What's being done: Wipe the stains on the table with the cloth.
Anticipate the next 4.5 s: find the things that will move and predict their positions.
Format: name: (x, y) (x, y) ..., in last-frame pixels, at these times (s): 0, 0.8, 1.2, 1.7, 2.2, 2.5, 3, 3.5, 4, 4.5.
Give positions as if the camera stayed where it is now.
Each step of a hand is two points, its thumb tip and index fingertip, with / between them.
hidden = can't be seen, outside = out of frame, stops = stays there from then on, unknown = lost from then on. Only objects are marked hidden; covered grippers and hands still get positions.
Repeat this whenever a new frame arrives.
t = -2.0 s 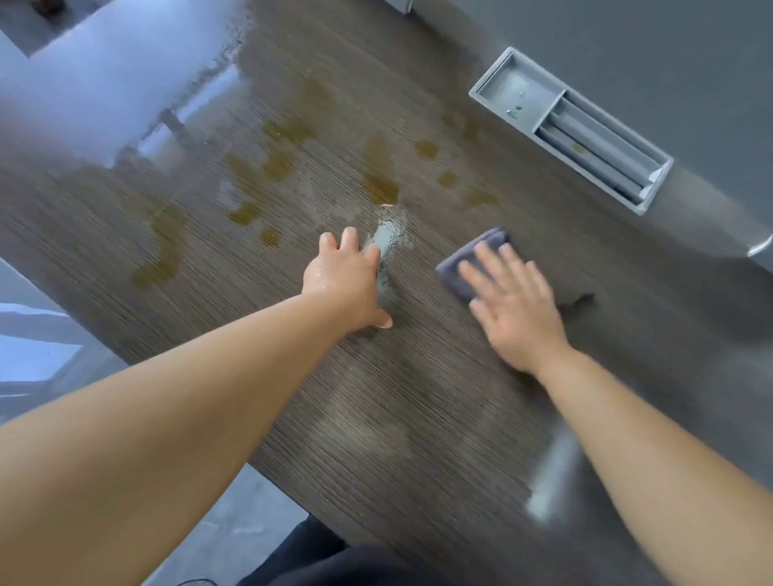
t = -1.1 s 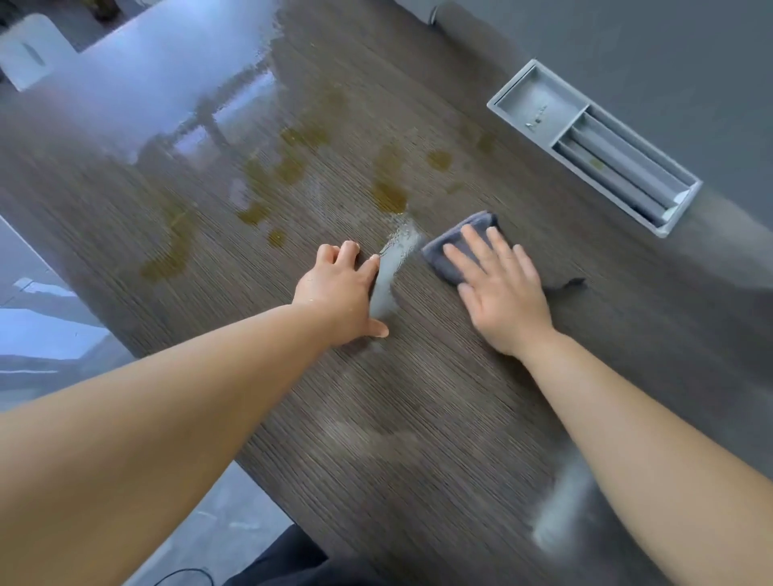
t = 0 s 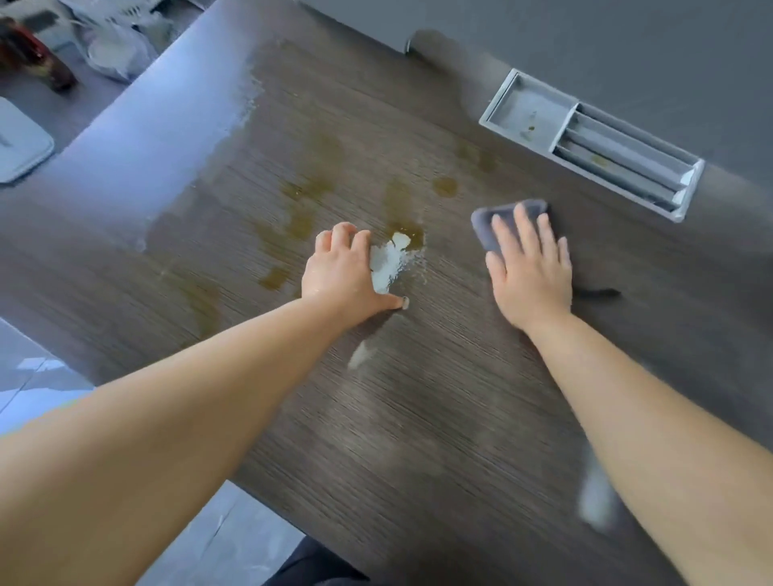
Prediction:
gray folded cloth: (512, 233) (451, 242) (444, 209) (422, 200) (441, 220) (433, 194) (391, 223) (356, 278) (364, 300) (356, 313)
left hand: (409, 299)/(368, 227) (406, 297)/(366, 236) (405, 296)/(366, 238) (404, 297)/(365, 236) (404, 296)/(363, 233) (404, 295)/(362, 229) (349, 354)/(307, 291) (347, 360)/(302, 290) (338, 358)/(302, 291) (275, 368)/(277, 330)
right hand: (492, 253)/(498, 218) (444, 277)/(437, 242) (433, 241)/(431, 204) (416, 233)/(409, 202) (439, 254)/(428, 222) (408, 214)/(417, 176) (372, 253)/(376, 213) (352, 316)/(344, 275) (363, 341)/(350, 303) (362, 351)/(343, 316)

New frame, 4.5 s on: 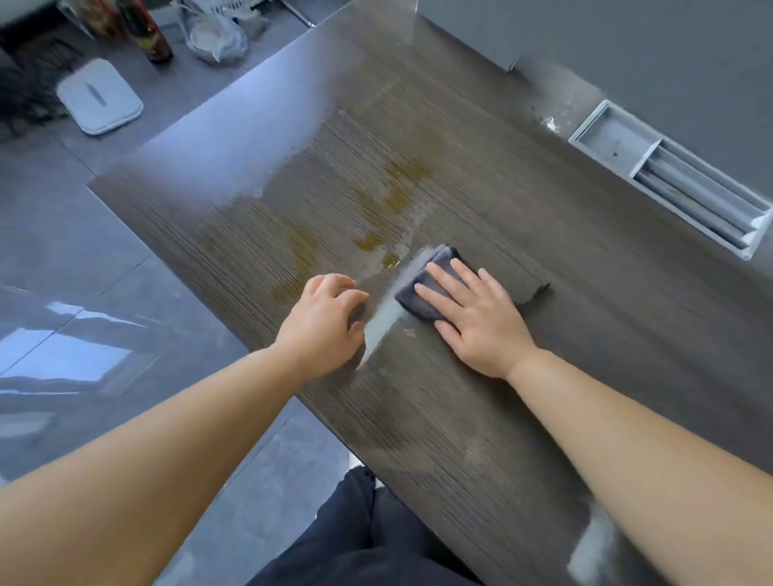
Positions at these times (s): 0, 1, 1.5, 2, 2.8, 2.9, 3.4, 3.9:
gray folded cloth: (436, 285) (381, 255) (307, 236) (300, 231) (285, 329) (316, 298) (315, 299) (380, 264)
left hand: (364, 315)/(367, 285) (260, 325)/(241, 275) (243, 323)/(245, 274) (234, 320)/(245, 272) (184, 290)/(207, 269) (187, 291)/(211, 265) (209, 302)/(212, 273) (260, 281)/(269, 253)
right hand: (437, 319)/(422, 287) (360, 278)/(368, 240) (290, 260)/(293, 223) (285, 257)/(288, 221) (289, 367)/(270, 333) (311, 332)/(303, 296) (317, 338)/(301, 302) (366, 290)/(369, 255)

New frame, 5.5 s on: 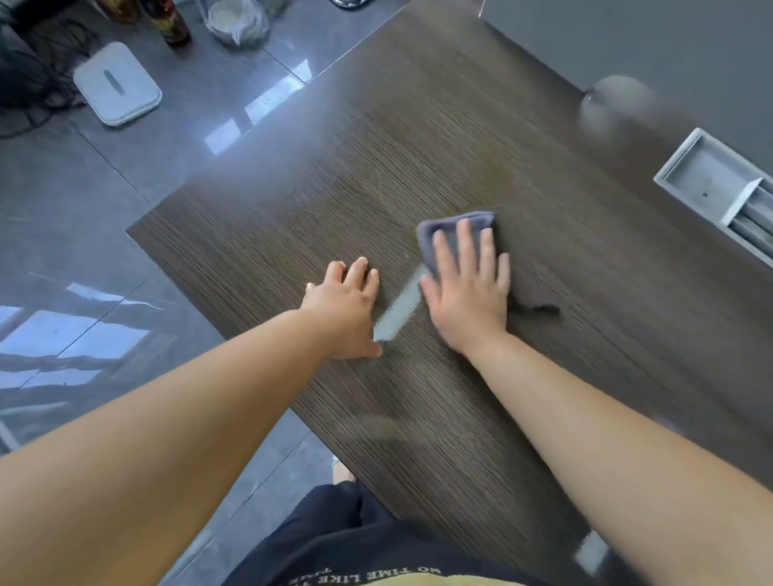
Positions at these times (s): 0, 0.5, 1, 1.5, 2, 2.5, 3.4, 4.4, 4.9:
gray folded cloth: (458, 246) (436, 268) (444, 250) (449, 213) (440, 195) (437, 172) (450, 128) (460, 77) (469, 131)
left hand: (385, 347)/(374, 262) (389, 310)/(373, 269) (391, 259)/(375, 183) (384, 265)/(375, 182) (384, 264)/(375, 179) (385, 262)/(374, 181) (385, 264)/(373, 185) (384, 259)/(375, 173) (387, 251)/(373, 175)
right hand: (423, 274)/(440, 234) (422, 308)/(419, 270) (438, 286)/(430, 252) (440, 248)/(435, 217) (435, 234)/(429, 202) (436, 203)/(426, 178) (439, 159)/(436, 129) (442, 103)/(451, 71) (450, 153)/(463, 120)

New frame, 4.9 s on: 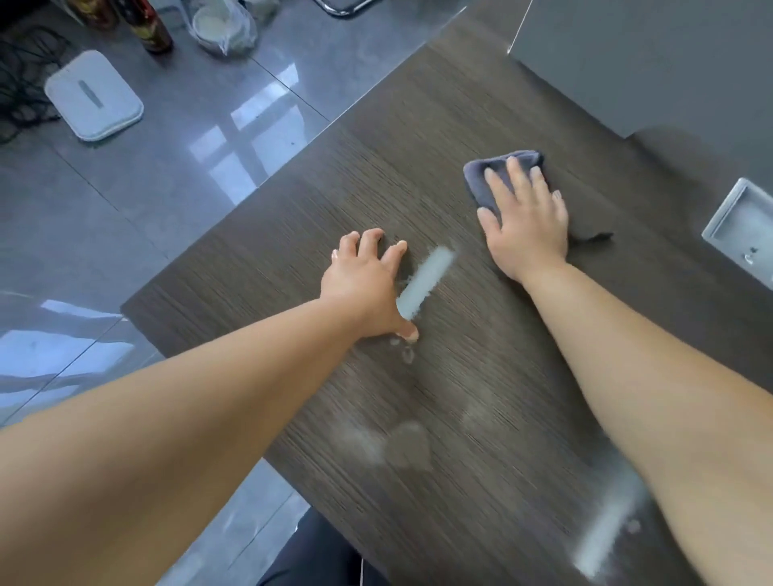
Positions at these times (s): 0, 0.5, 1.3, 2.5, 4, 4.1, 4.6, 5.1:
gray folded cloth: (505, 184) (457, 232) (344, 365) (479, 480) outside outside outside outside
left hand: (422, 326)/(402, 236) (300, 355)/(308, 327) (262, 434)/(268, 400) (330, 497)/(358, 438) outside/(616, 577) outside/(646, 585) outside/(681, 584) outside
right hand: (484, 208)/(496, 170) (430, 250)/(443, 213) (355, 410)/(332, 370) (426, 476)/(470, 447) outside outside outside outside

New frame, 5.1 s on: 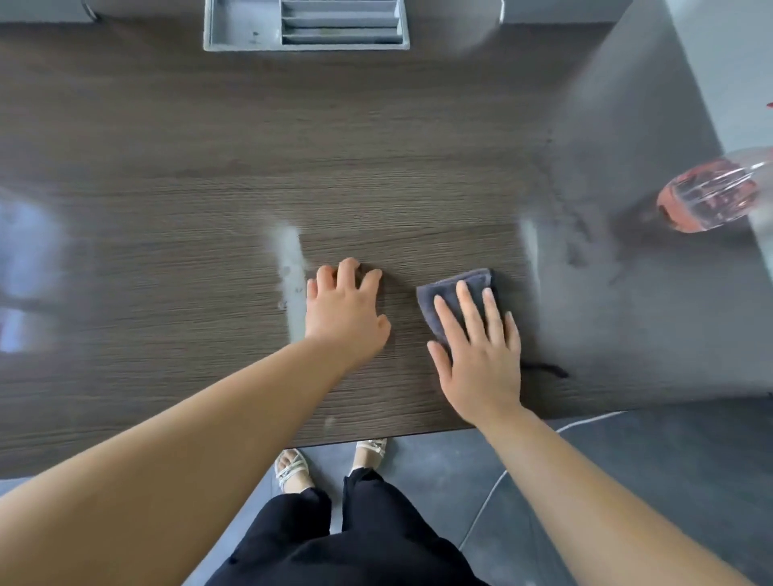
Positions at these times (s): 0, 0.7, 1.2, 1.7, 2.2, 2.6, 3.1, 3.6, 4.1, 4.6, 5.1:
gray folded cloth: (459, 307) (538, 257) (471, 212) (408, 140) (341, 105) (278, 95) (259, 34) (251, 24) (241, 16) (241, 11) (245, 33)
left hand: (386, 308)/(375, 262) (418, 308)/(406, 262) (360, 264)/(346, 225) (280, 185)/(263, 151) (217, 126)/(201, 97) (218, 110)/(193, 90) (242, 102)/(206, 42) (246, 91)/(213, 40) (238, 83)/(206, 34) stops
right hand: (431, 340)/(437, 303) (509, 279)/(517, 248) (449, 242)/(454, 212) (388, 166)/(395, 136) (332, 137)/(333, 108) (270, 127)/(266, 94) (233, 50)/(240, 20) (226, 40)/(236, 15) (220, 35)/(231, 14) (210, 23)/(228, 4) (236, 50)/(228, 31)

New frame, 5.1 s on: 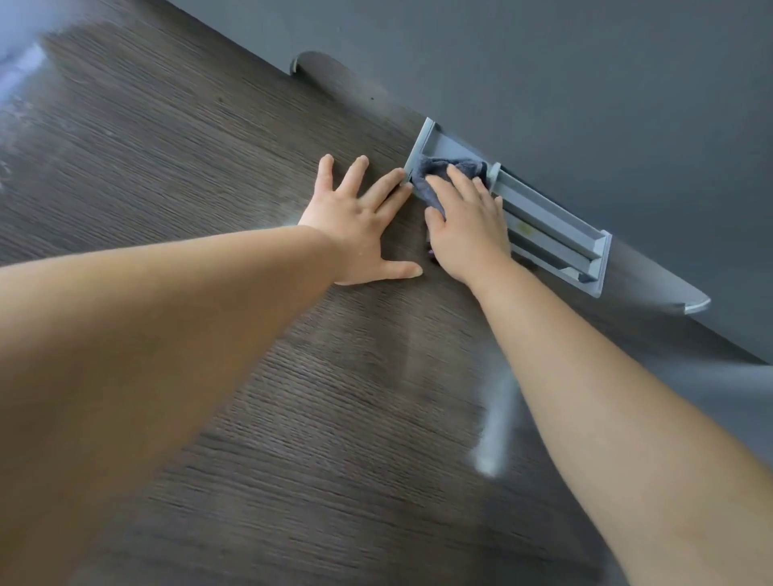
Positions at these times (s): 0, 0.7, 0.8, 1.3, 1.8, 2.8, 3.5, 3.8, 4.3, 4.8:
gray folded cloth: (449, 187) (469, 194) (474, 172) (468, 195) (552, 246) (519, 221) (585, 258) (592, 242) (542, 212) (526, 207)
left hand: (427, 263)/(411, 171) (428, 265)/(411, 172) (427, 264)/(410, 172) (427, 265)/(410, 173) (479, 290)/(466, 201) stops
right hand: (431, 201)/(430, 168) (441, 215)/(460, 178) (445, 186)/(467, 155) (435, 217)/(457, 179) (520, 264)/(544, 231) (486, 236)/(505, 202) (556, 266)/(574, 239) (584, 239)/(596, 224) (522, 223)/(540, 192) (508, 207)/(523, 188)

